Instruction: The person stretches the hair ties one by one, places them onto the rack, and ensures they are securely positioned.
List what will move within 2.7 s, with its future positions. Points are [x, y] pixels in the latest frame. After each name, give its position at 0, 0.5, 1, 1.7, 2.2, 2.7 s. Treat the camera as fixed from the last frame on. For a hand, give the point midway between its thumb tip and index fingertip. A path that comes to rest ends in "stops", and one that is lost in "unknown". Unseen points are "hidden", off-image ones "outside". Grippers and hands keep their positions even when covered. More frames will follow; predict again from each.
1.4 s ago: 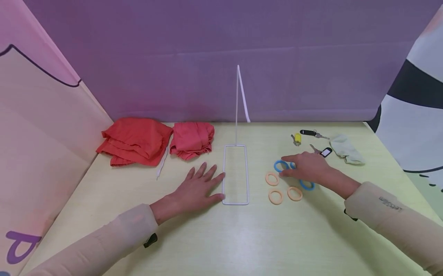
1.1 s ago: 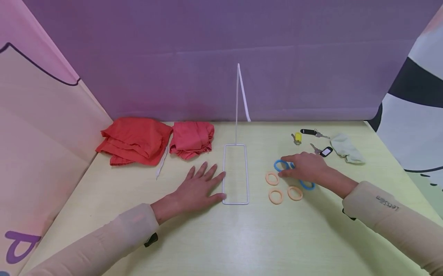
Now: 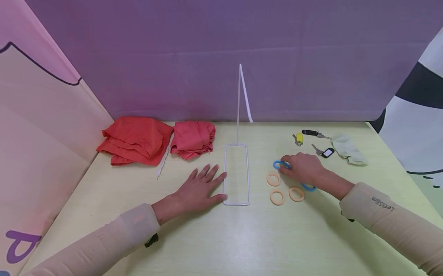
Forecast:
blue hair tie: [282, 165] [282, 153] [280, 131] [257, 124] [251, 107] [250, 90]
right hand: [273, 165] [274, 154] [272, 133] [250, 125] [247, 108] [245, 91]

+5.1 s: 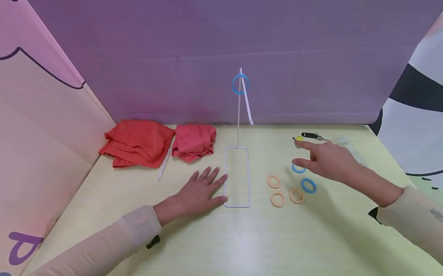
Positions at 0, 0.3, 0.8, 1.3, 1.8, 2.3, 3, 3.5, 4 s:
blue hair tie: [298, 167] [298, 167] [298, 167] [299, 167] [298, 166] [297, 158] [281, 127] [261, 130] [251, 112]
right hand: [286, 153] [293, 163] [291, 166] [290, 166] [290, 167] [288, 158] [274, 130] [254, 132] [247, 113]

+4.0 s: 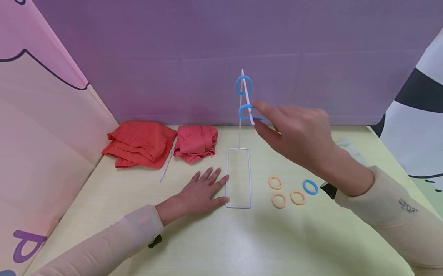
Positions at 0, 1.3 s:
blue hair tie: [252, 113] [248, 91]
right hand: [249, 114] [247, 92]

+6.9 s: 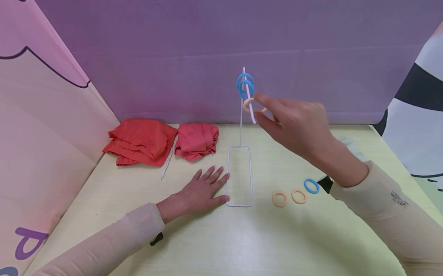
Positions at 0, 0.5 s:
orange hair tie: [255, 105] [250, 94]
right hand: [250, 106] [248, 96]

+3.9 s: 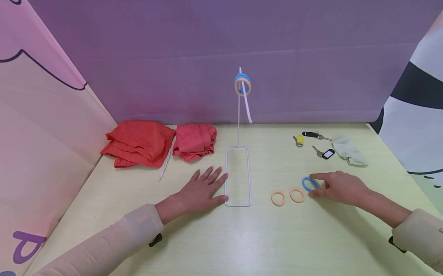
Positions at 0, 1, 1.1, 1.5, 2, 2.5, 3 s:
blue hair tie: [310, 184] [309, 178] [308, 170] [286, 135] [252, 127] [251, 124] [248, 100]
right hand: [300, 185] [299, 177] [298, 171] [277, 138] [246, 128] [246, 123] [245, 100]

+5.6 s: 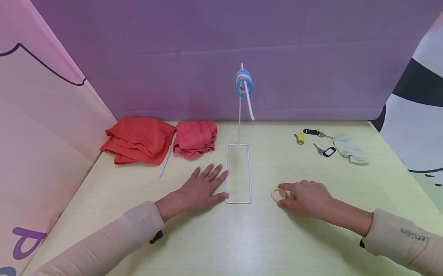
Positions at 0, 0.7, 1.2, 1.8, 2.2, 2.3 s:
orange hair tie: [279, 195] [279, 183] [279, 139] [255, 114] [250, 99] [249, 94]
right hand: [271, 196] [271, 182] [270, 141] [251, 115] [247, 99] [248, 96]

